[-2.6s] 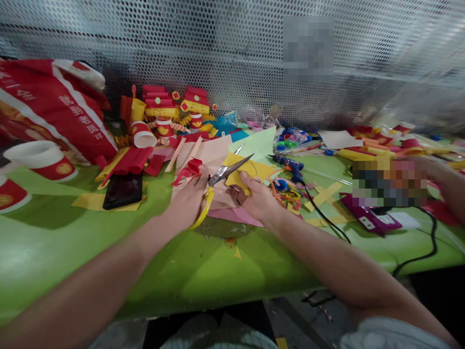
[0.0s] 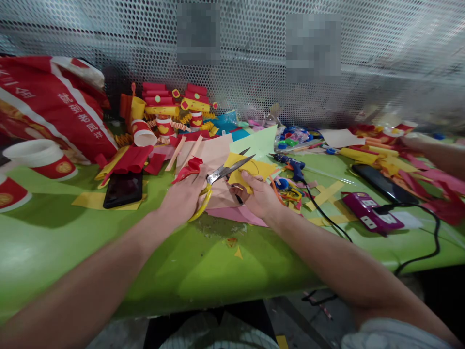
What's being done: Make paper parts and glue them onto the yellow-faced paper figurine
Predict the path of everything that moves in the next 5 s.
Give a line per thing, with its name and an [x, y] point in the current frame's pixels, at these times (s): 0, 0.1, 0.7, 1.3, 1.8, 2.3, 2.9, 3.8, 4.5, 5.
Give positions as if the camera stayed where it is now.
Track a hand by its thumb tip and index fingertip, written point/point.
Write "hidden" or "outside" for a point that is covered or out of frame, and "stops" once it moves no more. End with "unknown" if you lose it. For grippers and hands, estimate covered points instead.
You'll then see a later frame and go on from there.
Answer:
right hand: [238, 171]/[240, 168] [238, 171]/[240, 168] [238, 174]/[242, 173] [241, 173]/[245, 174] [241, 172]/[246, 174] [241, 172]/[246, 170] [245, 168]/[249, 168] [240, 173]/[244, 173] [239, 174]/[242, 173] [240, 173]/[246, 176]

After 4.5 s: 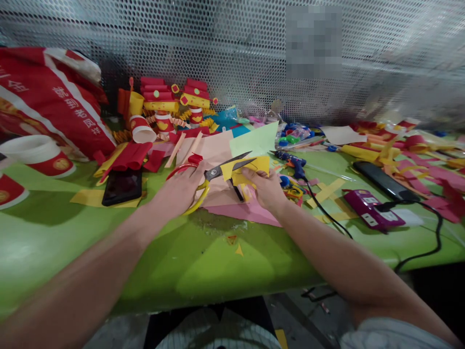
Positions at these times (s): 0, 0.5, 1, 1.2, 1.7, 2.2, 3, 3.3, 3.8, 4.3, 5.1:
scissors with red and yellow handles: [209, 174] [208, 175] [208, 176] [208, 176] [210, 176] [212, 177] [218, 179] [218, 179] [216, 179] stops
yellow paper with drawn outline: [248, 169] [248, 168] [247, 168] [248, 168] [248, 158] [249, 147] [258, 156] [256, 159] [253, 162] stops
right hand: [239, 171]/[242, 170] [241, 170]/[246, 173] [242, 171]/[246, 170] [242, 170]/[248, 170] [279, 153]/[251, 156] [247, 169]/[245, 169] [252, 162]/[253, 161] [246, 166]/[248, 165] [244, 170]/[244, 163] stops

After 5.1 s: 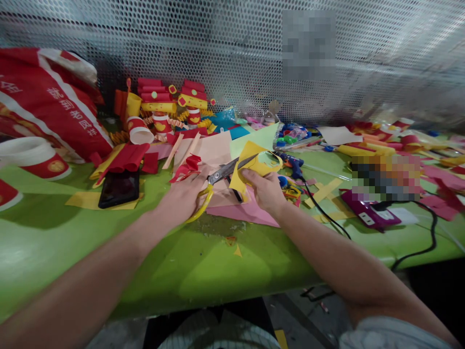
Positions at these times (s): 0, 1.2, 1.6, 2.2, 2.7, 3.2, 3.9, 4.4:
left hand: [196, 192]/[211, 173] [193, 192]/[207, 183] [194, 191]/[208, 183] [194, 192]/[210, 172] [197, 192]/[211, 169] [196, 191]/[207, 171] stops
right hand: [241, 173]/[242, 163] [246, 166]/[248, 167] [246, 167]/[246, 164] [243, 170]/[244, 167] [241, 173]/[243, 169] [240, 173]/[243, 169] [242, 173]/[242, 172] [240, 174]/[241, 173]

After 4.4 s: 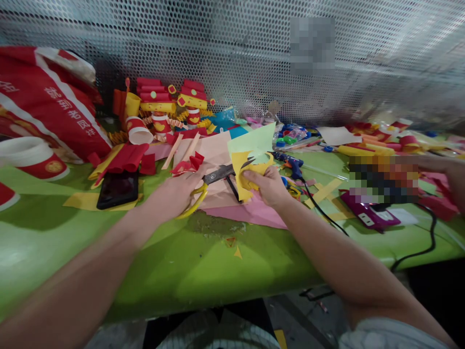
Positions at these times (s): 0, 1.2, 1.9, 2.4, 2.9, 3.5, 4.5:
scissors with red and yellow handles: [207, 179] [207, 171] [191, 161] [179, 153] [205, 168] [204, 171] [216, 182]
yellow paper with drawn outline: [246, 171] [229, 184] [237, 171] [240, 160] [223, 172] [251, 156] [252, 158]
left hand: [189, 192]/[206, 173] [205, 167]/[213, 173] unknown
right hand: [240, 175]/[241, 174] [221, 195]/[224, 192] [237, 176]/[239, 173] [241, 168]/[244, 169] [225, 182]/[225, 180] [240, 166]/[245, 169] [236, 169]/[237, 171]

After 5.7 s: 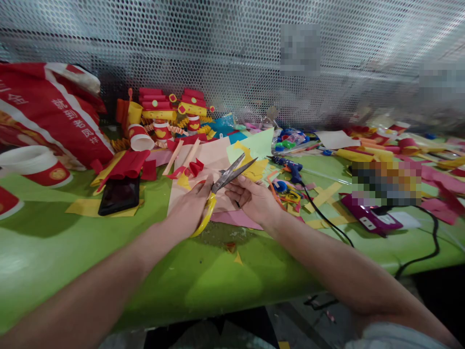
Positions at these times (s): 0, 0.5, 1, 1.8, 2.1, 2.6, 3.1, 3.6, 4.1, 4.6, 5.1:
left hand: [206, 202]/[212, 178] [203, 199]/[210, 177] [198, 197]/[206, 171] [190, 192]/[204, 167] [190, 191]/[203, 169] [188, 191]/[203, 170] [190, 192]/[203, 171] [192, 191]/[204, 171] [191, 192]/[204, 171] [193, 193]/[205, 173] [196, 195]/[205, 175]
right hand: [234, 176]/[236, 177] [236, 178]/[235, 178] [237, 178]/[238, 179] [237, 179]/[238, 180] [237, 180]/[239, 181] [238, 179]/[240, 181] [238, 179]/[241, 181] [239, 179]/[240, 180] [239, 181]/[242, 184] [240, 182]/[244, 183] [240, 181]/[242, 180]

